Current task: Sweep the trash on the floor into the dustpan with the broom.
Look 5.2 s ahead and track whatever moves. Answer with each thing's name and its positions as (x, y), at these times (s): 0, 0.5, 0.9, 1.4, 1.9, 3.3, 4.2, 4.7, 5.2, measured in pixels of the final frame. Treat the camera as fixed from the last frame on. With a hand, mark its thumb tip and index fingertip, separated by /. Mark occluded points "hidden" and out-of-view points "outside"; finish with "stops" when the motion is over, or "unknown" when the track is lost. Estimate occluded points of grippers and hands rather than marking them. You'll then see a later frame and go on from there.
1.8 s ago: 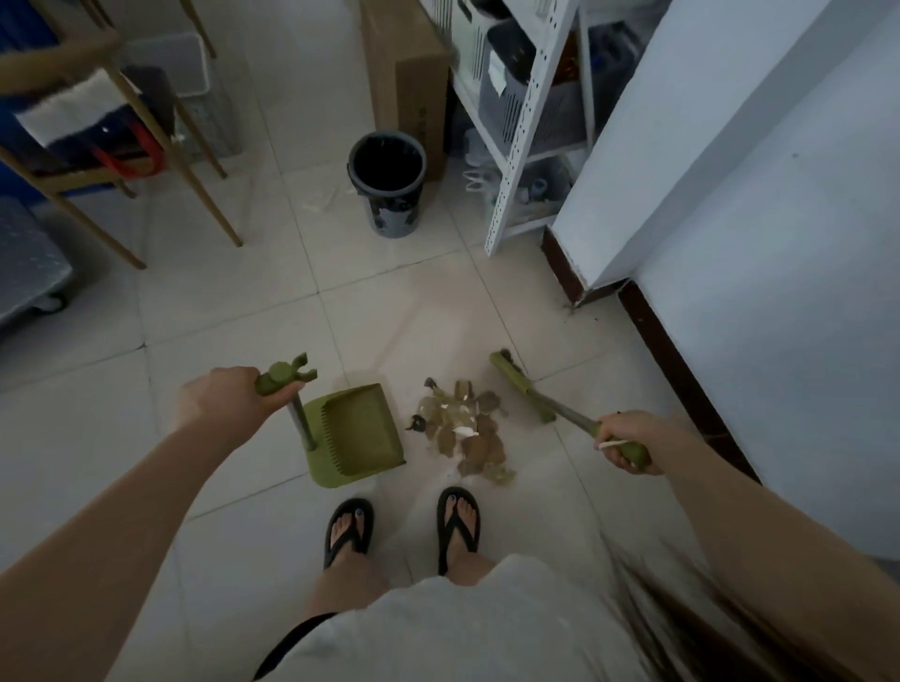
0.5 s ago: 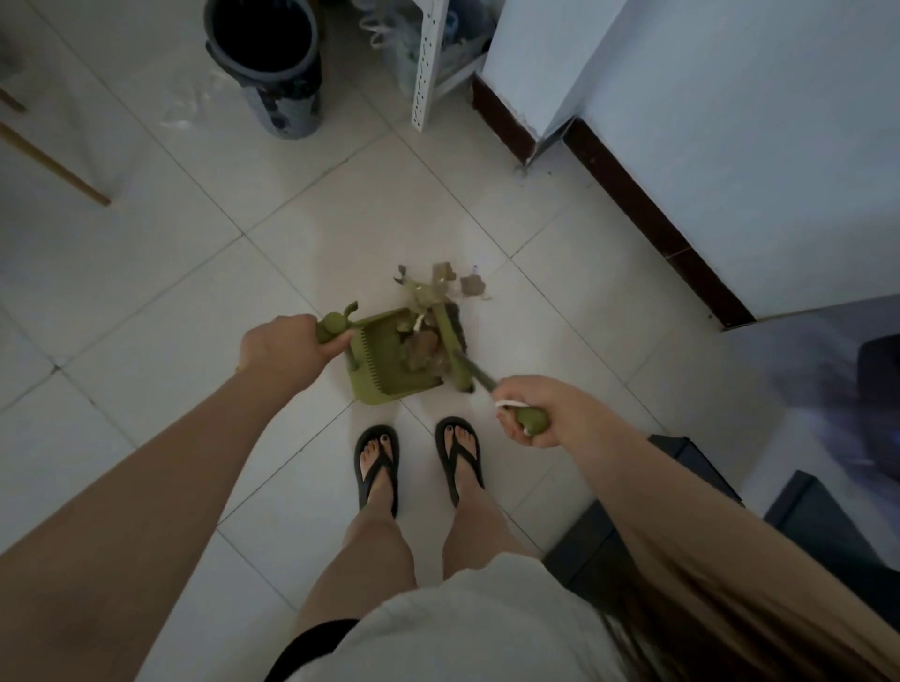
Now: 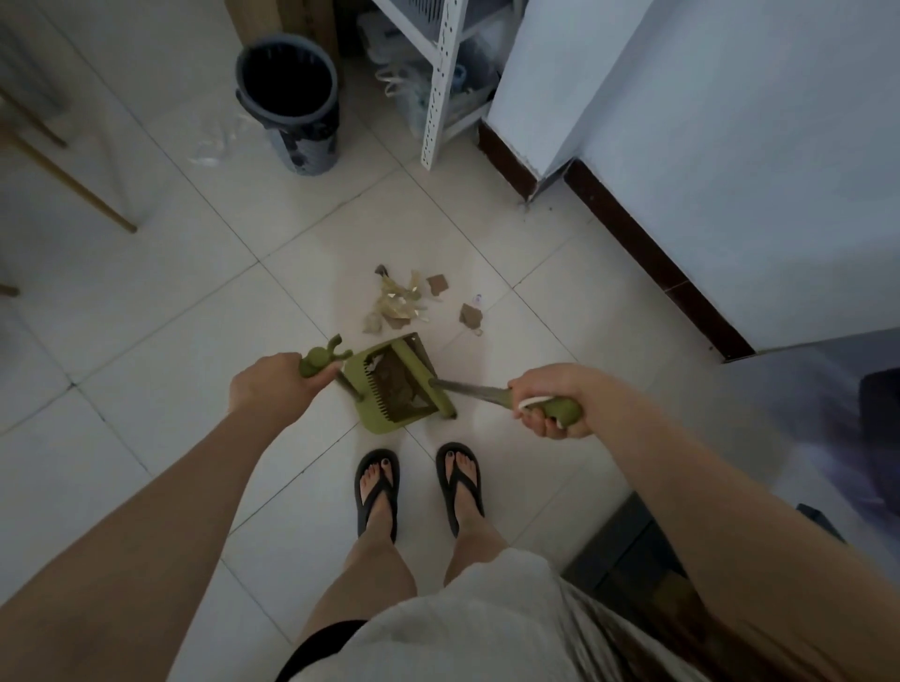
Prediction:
green broom: (464, 389) (446, 305) (394, 276) (439, 339) (492, 302) (557, 344) (415, 395) (440, 365) (488, 348)
green long-handled dustpan: (373, 385) (309, 433) (274, 442) (258, 447) (302, 460) (368, 409) (340, 384) (338, 398) (282, 438)
pile of paper and cardboard scraps: (402, 307) (386, 322) (389, 334) (413, 352) (440, 362) (440, 362) (367, 382) (373, 386) (322, 411)
left hand: (344, 359)/(295, 393) (232, 390)/(191, 445) (171, 417)/(138, 478) (174, 412)/(138, 482) (215, 416)/(179, 485) (312, 376)/(266, 422) (306, 358)/(258, 391) (292, 353)/(248, 397) (224, 420)/(173, 468)
right hand: (516, 412)/(497, 408) (497, 321)/(496, 328) (454, 310)/(450, 305) (526, 357)/(492, 337) (583, 332)/(551, 307) (586, 395)/(572, 375) (450, 444)/(438, 418) (499, 368)/(499, 366) (528, 369)/(526, 371)

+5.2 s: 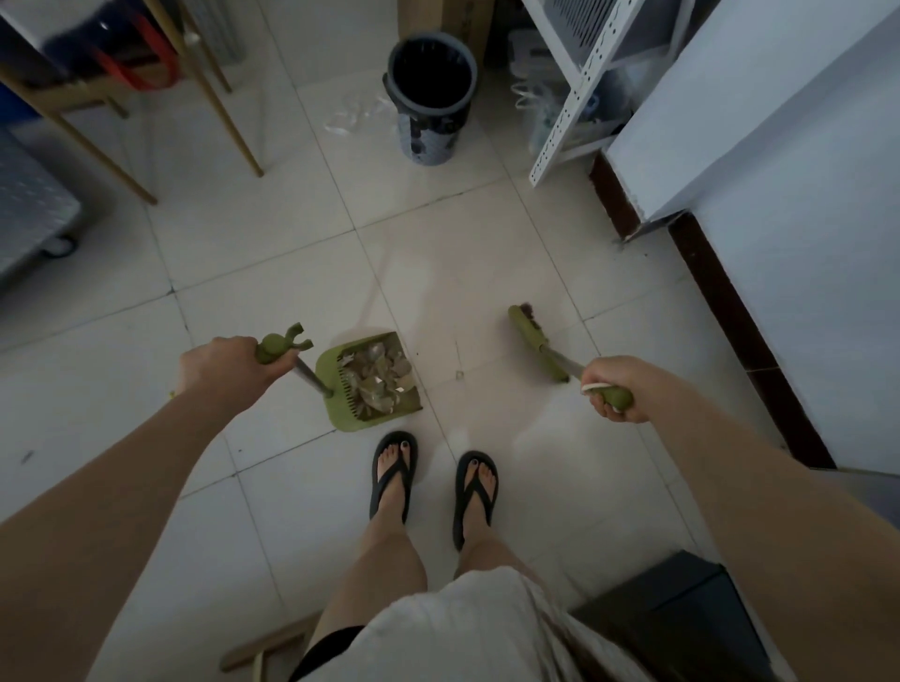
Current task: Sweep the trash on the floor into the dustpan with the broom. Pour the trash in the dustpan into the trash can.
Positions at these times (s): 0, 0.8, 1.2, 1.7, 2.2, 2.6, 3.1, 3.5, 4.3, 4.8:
green broom: (558, 360) (415, 405) (471, 389) (491, 373) (395, 419) (445, 381) (462, 362) (378, 420) (375, 382) (416, 168)
green long-handled dustpan: (343, 382) (343, 378) (336, 389) (305, 409) (311, 404) (303, 410) (281, 416) (280, 414) (268, 400) (266, 202)
pile of paper and cardboard scraps: (375, 377) (378, 375) (382, 383) (356, 400) (351, 400) (354, 401) (334, 405) (326, 408) (320, 397) (323, 213)
left hand: (300, 349)/(247, 376) (325, 347)/(273, 371) (304, 366)/(254, 394) (266, 395)/(213, 421) (275, 382)/(226, 408) (249, 397)/(201, 429) (216, 419)/(171, 451) (224, 407)/(180, 440) (192, 343)/(157, 389) (157, 85)/(107, 147)
right hand: (593, 393)/(591, 393) (440, 445)/(430, 428) (551, 408)/(531, 390) (515, 420)/(510, 422) (442, 456)/(441, 457) (531, 392)/(533, 386) (493, 416)/(487, 420) (438, 444)/(437, 443) (458, 375)/(460, 369) (537, 147)/(544, 139)

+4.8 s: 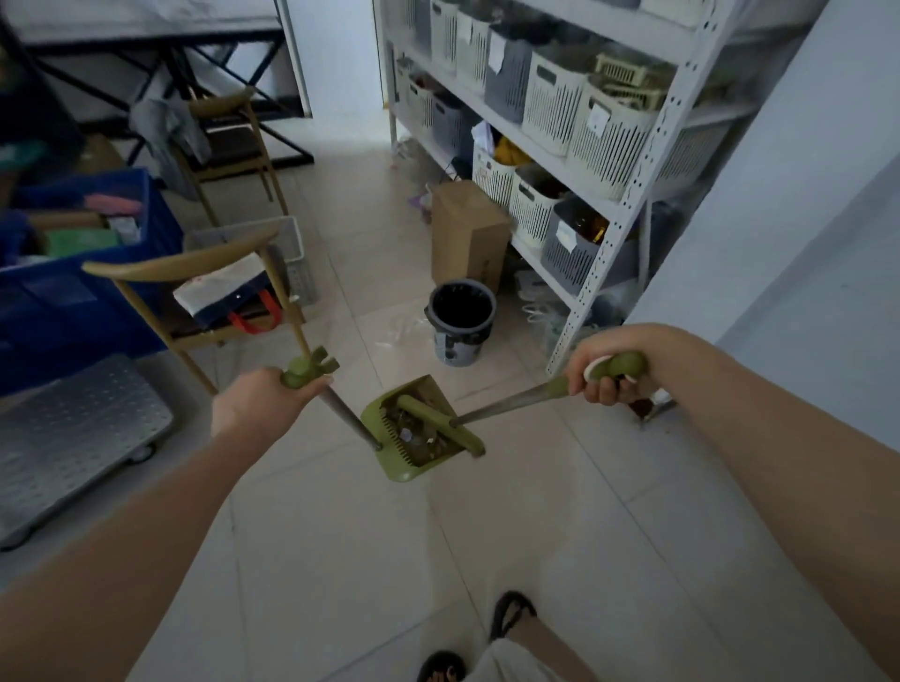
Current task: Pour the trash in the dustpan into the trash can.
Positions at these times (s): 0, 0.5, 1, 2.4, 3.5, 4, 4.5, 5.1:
green broom: (495, 409) (548, 242) (548, 170) (610, 216) (600, 205) (592, 218) (625, 232) (620, 224)
green long-handled dustpan: (385, 433) (446, 277) (463, 188) (529, 204) (523, 180) (539, 191) (543, 185) (532, 188)
pile of paper and cardboard scraps: (418, 435) (471, 280) (484, 196) (552, 225) (470, 315) stops
left hand: (335, 370)/(291, 405) (396, 197)/(357, 221) (443, 136)/(407, 145) (533, 193)/(507, 183) (518, 171)/(506, 165) (540, 179)/(520, 167) (541, 164)/(524, 156) (519, 197)/(517, 197)
right hand: (576, 394)/(580, 390) (613, 215)/(618, 216) (602, 163)/(599, 169) (639, 224)/(632, 228) (632, 234)/(622, 239) (638, 247)/(624, 254) (664, 254)/(668, 256) (655, 247)/(650, 256)

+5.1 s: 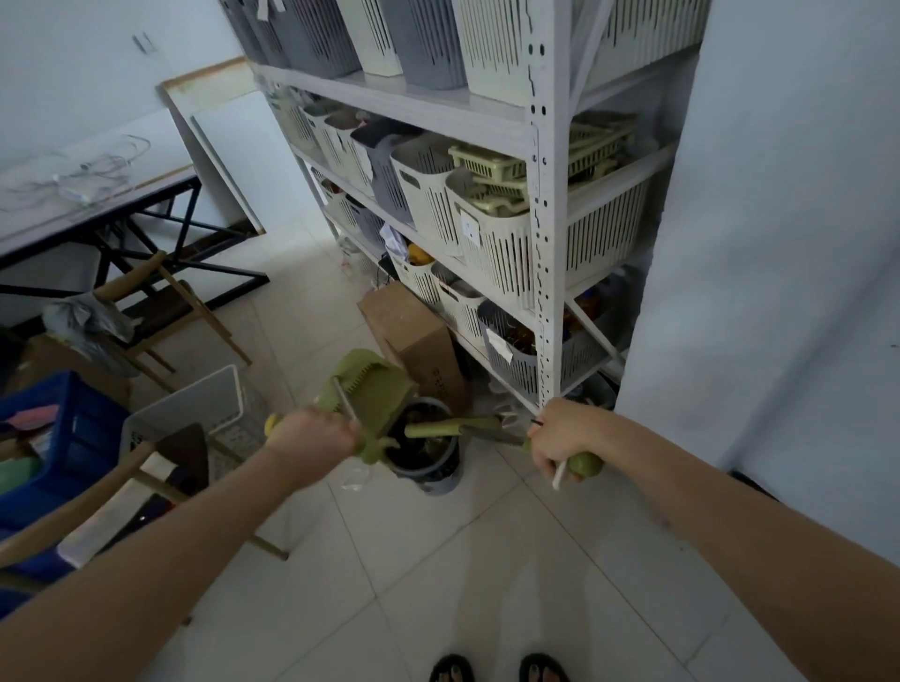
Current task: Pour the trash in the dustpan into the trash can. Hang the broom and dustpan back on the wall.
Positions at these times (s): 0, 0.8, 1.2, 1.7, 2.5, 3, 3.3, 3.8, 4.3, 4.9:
green broom: (489, 433) (503, 426) (462, 438) (322, 572) hidden hidden hidden hidden hidden hidden
green long-handled dustpan: (359, 398) (368, 394) (333, 464) (311, 606) outside hidden hidden hidden outside outside
left hand: (335, 427)/(342, 416) (320, 364)/(282, 358) (297, 378)/(252, 374) (312, 467)/(299, 443) outside unknown
right hand: (546, 470)/(550, 471) (555, 441)/(556, 444) (510, 401)/(498, 412) (358, 430)/(322, 477) unknown

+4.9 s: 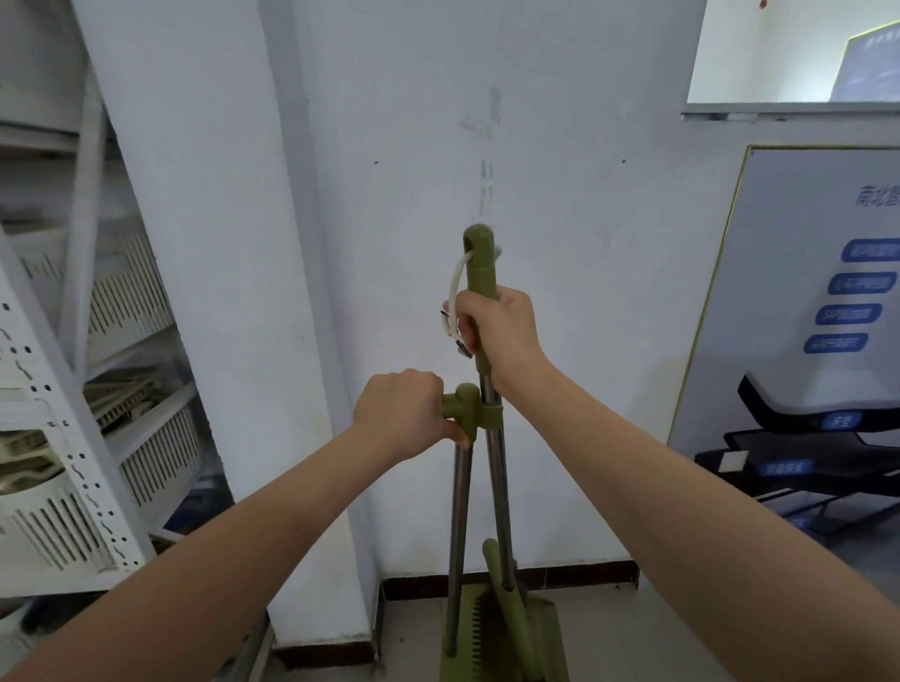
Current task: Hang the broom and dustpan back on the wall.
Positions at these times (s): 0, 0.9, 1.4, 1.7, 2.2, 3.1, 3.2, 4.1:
green broom: (498, 457) (527, 410) (453, 365) (428, 339) (424, 296) (401, 260) (395, 257) (390, 263)
green long-handled dustpan: (457, 555) (489, 478) (432, 422) (410, 363) (415, 318) (396, 279) (389, 277) (383, 284)
left hand: (472, 433)/(425, 416) (497, 453)/(458, 433) (440, 400)/(415, 386) (428, 324)/(425, 321) (410, 214)/(411, 217) (380, 161)/(380, 172) (374, 158)/(376, 170) (379, 174)/(372, 181)
right hand: (455, 314)/(460, 325) (505, 203)/(497, 211) (430, 193)/(424, 200) (413, 197)/(405, 205) (405, 194)/(402, 203) (384, 158)/(383, 159) (380, 156)/(380, 156) (389, 170)/(382, 169)

